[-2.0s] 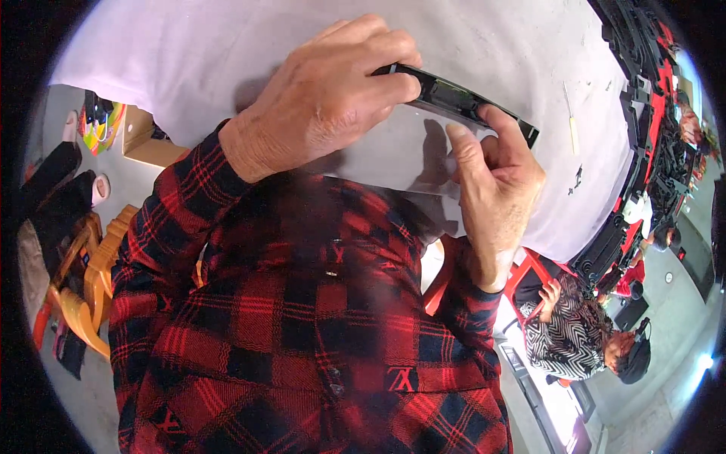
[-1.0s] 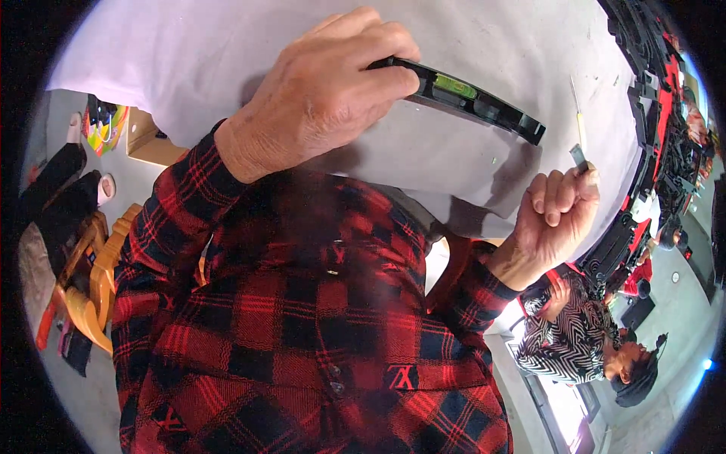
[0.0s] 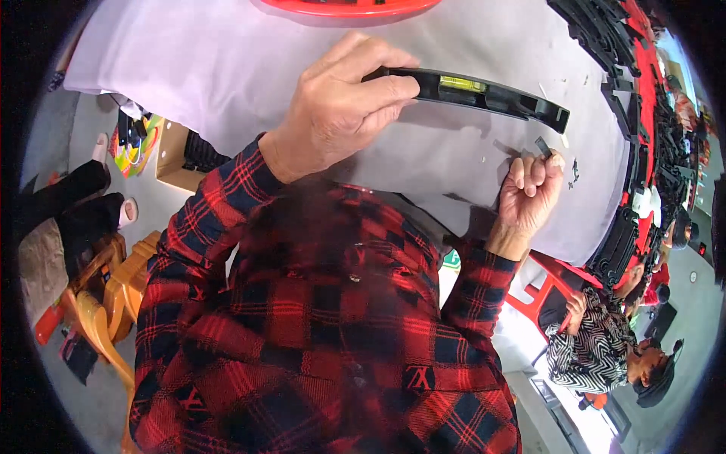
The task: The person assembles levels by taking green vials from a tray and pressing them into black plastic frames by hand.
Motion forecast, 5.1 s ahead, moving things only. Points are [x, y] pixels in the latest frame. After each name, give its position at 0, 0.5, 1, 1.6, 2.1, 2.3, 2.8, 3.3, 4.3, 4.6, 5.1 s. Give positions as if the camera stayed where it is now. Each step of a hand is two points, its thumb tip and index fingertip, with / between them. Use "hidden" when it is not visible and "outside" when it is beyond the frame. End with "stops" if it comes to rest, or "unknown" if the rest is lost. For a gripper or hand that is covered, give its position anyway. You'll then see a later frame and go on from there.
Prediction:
black plastic level frame: [461, 91] [446, 96] [438, 111] [429, 110] [433, 112] [436, 113] [437, 112] [432, 109] [429, 111] [429, 110] [429, 102]
small black plastic strip: [543, 148] [541, 140] [517, 140] [444, 108] [443, 110] [445, 111] [444, 109] [433, 111] [433, 111] [438, 110] [445, 109]
left hand: [390, 99]/[411, 89] [389, 105]/[404, 95] [398, 122]/[402, 110] [396, 126]/[411, 111] [398, 128]/[413, 113] [397, 127]/[418, 112] [393, 128]/[419, 114] [392, 128]/[424, 113] [390, 133]/[424, 119] [393, 131]/[424, 117] [402, 127]/[420, 110]
right hand: [558, 158]/[553, 164] [554, 150]/[549, 158] [536, 147]/[530, 150] [461, 104]/[459, 114] [466, 106]/[462, 120] [467, 108]/[464, 120] [466, 110]/[468, 121] [435, 124]/[439, 112] [434, 141]/[431, 122] [434, 138]/[431, 119] [435, 128]/[433, 110]

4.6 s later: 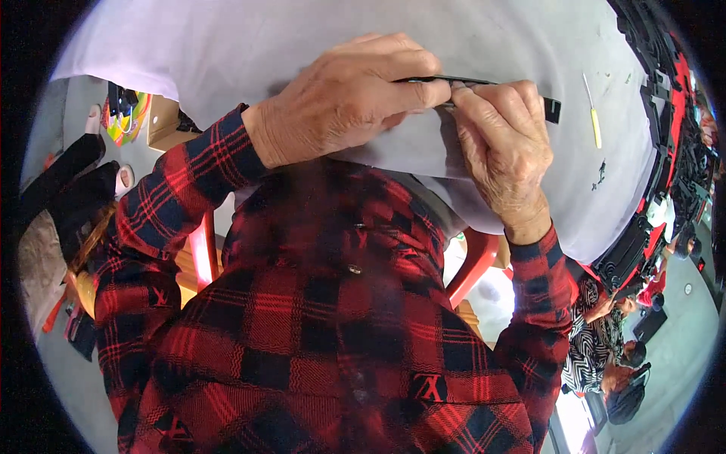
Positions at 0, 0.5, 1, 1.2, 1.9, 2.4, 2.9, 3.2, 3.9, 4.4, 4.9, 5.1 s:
black plastic level frame: [451, 85] [453, 76] [472, 84] [477, 84] [481, 90] [483, 90] [483, 88] [478, 87] [457, 85] stops
small black plastic strip: [462, 86] [471, 86] [481, 85] [487, 88] [485, 90] [486, 90] [485, 89] [481, 87] [465, 85] stops
left hand: [405, 106]/[445, 94] [416, 102]/[441, 84] [433, 102]/[460, 90] [439, 101]/[467, 92] [433, 109]/[473, 98] [433, 108]/[471, 97] [437, 106]/[471, 94] [439, 103]/[464, 91] [439, 74]/[458, 70] [444, 80]/[449, 72] [434, 81]/[445, 76] [431, 88]/[442, 78]
right hand: [453, 118]/[453, 97] [455, 105]/[456, 85] [478, 115]/[494, 99] [474, 112]/[489, 97] [480, 112]/[494, 101] [481, 113]/[494, 100] [477, 112]/[489, 101] [477, 110]/[488, 103] [479, 106]/[492, 97] stops

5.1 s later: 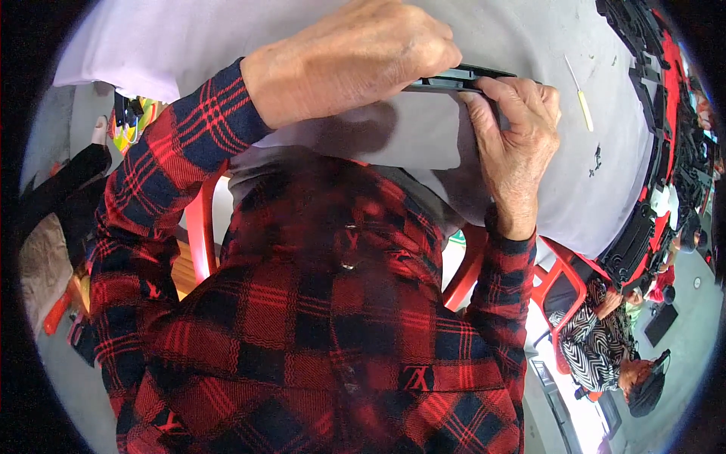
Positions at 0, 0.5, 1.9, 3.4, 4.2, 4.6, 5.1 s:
left hand: [414, 76]/[423, 65] [424, 67]/[424, 61] [414, 63]/[404, 57] [420, 63]/[416, 60] [427, 65]/[421, 63] [425, 68]/[421, 65] [428, 63]/[427, 60]

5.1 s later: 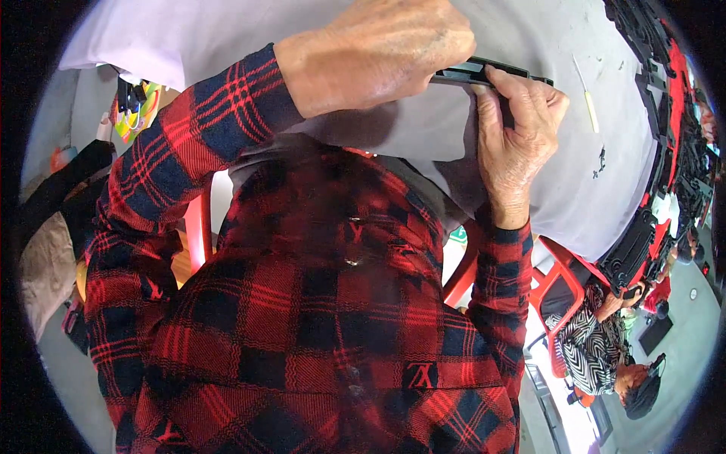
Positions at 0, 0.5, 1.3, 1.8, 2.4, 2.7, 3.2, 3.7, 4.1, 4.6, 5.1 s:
left hand: [437, 54]/[436, 50] [433, 54]/[430, 49] [421, 54]/[441, 39] [444, 111]/[483, 89] [447, 108]/[483, 88] [450, 106]/[481, 89] [453, 112]/[484, 92] stops
right hand: [474, 88]/[486, 73] [476, 86]/[485, 73] [473, 87]/[484, 73] [475, 92]/[482, 75] [492, 98]/[498, 81] [507, 74]/[511, 65] [496, 78]/[492, 68] [493, 79]/[492, 74] stops

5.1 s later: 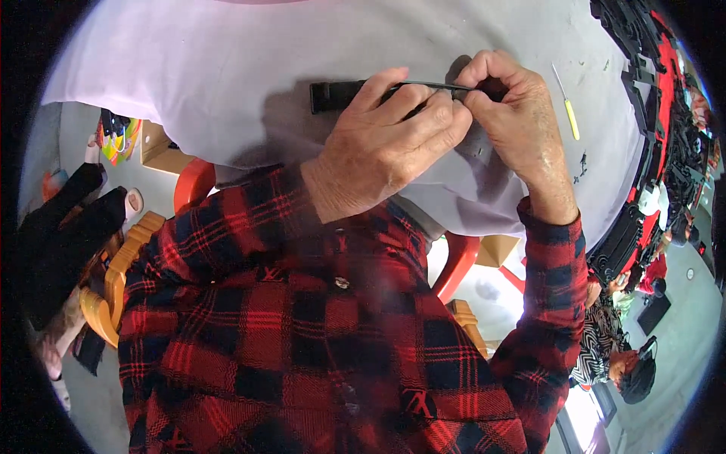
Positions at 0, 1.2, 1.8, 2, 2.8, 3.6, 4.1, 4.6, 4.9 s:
black plastic level frame: [420, 92] [420, 98] [407, 84] [407, 79] [390, 89] [387, 75] [389, 74] [380, 77] [389, 66]
left hand: [429, 137]/[458, 113] [423, 135]/[457, 114] [401, 123]/[438, 101] [372, 98]/[395, 56] [386, 104]/[399, 70] [385, 106]/[400, 88] [385, 106]/[403, 87] [377, 109]/[398, 88] [386, 103]/[404, 84]
right hand: [467, 95]/[466, 91] [464, 97]/[459, 86] [459, 81]/[458, 80] [461, 81]/[461, 81] [429, 79]/[439, 77] [424, 78]/[438, 79] [429, 76]/[445, 81] [417, 78]/[433, 78] [426, 72]/[439, 72]

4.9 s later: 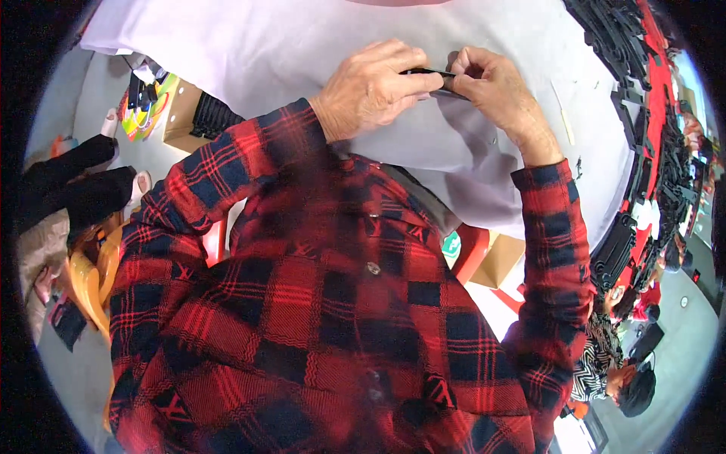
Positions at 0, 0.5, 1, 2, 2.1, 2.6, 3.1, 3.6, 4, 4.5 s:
black plastic level frame: [422, 73] [455, 84] [456, 83] [454, 91] [468, 96] [383, 53] outside outside stops
left hand: [417, 101]/[435, 85] [441, 99]/[458, 86] [439, 101]/[461, 89] [442, 98]/[461, 82] [444, 97]/[461, 83] [358, 84]/[364, 62] outside outside [237, 9]/outside [236, 8]/outside
right hand: [450, 81]/[459, 83] [503, 93]/[501, 88] [465, 116]/[469, 96] [472, 114]/[471, 91] [478, 116]/[476, 94] [542, 105]/[535, 108] [502, 96]/[501, 100] [519, 100]/[521, 91] [578, 44]/[588, 45] [574, 34]/[587, 44]

